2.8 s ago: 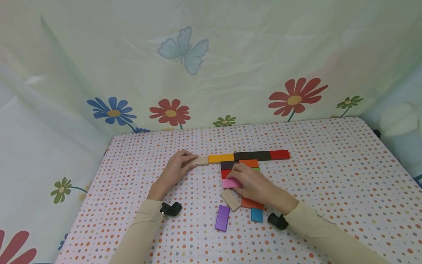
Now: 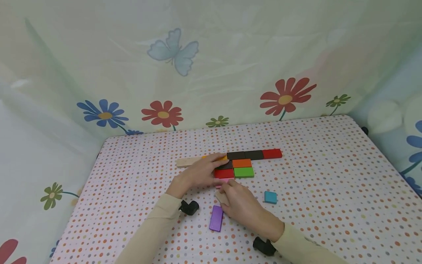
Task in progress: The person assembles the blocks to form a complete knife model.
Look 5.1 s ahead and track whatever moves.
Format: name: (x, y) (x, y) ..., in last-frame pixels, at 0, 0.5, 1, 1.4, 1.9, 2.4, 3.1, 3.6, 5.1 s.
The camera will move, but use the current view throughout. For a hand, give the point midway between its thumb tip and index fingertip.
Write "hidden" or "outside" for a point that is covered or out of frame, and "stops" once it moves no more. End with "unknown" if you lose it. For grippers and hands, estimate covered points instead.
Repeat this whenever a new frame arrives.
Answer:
short natural wood block: (223, 198) (222, 197) (241, 180) (249, 181) (244, 181) stops
purple rectangular block: (216, 218) (216, 218) (216, 218) (216, 218) (216, 218) (216, 218) (216, 218) (216, 219) (264, 164)
right hand: (231, 201) (229, 199) (246, 183) (255, 183) (251, 183) (250, 183) (246, 187) (224, 224) (269, 165)

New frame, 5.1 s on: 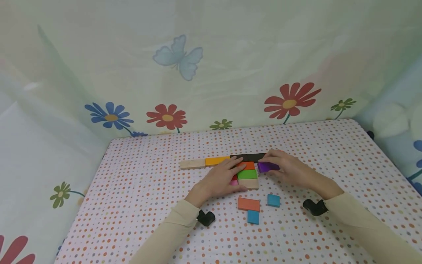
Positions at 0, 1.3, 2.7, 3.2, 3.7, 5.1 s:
orange rectangular block: (249, 205) (249, 205) (246, 204) (264, 189) (271, 172) (265, 174)
right hand: (273, 168) (267, 167) (252, 205) (267, 192) (275, 175) (270, 191)

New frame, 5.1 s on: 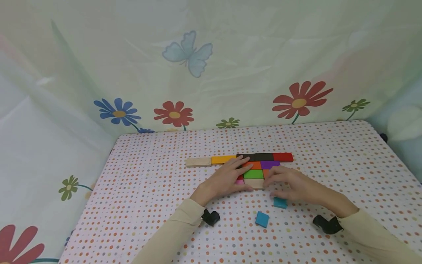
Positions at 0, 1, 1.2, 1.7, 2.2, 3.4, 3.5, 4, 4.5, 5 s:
teal square block: (280, 202) (290, 187) (293, 170) (287, 164) stops
blue square block: (262, 219) (262, 219) (262, 219) (262, 219) (262, 219) (262, 219) (262, 219) (262, 219) (273, 188) (270, 183)
right hand: (277, 192) (295, 188) (299, 173) (292, 166) (292, 168) (279, 185) (274, 195) (268, 225) (278, 192) (276, 186)

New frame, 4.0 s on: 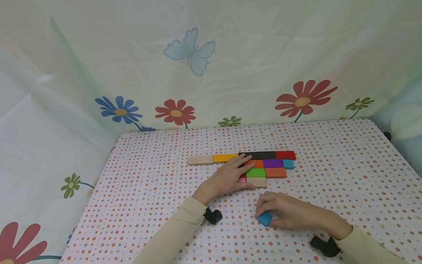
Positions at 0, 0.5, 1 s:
blue square block: (264, 218) (275, 187) (273, 182)
right hand: (271, 224) (280, 190) (278, 184)

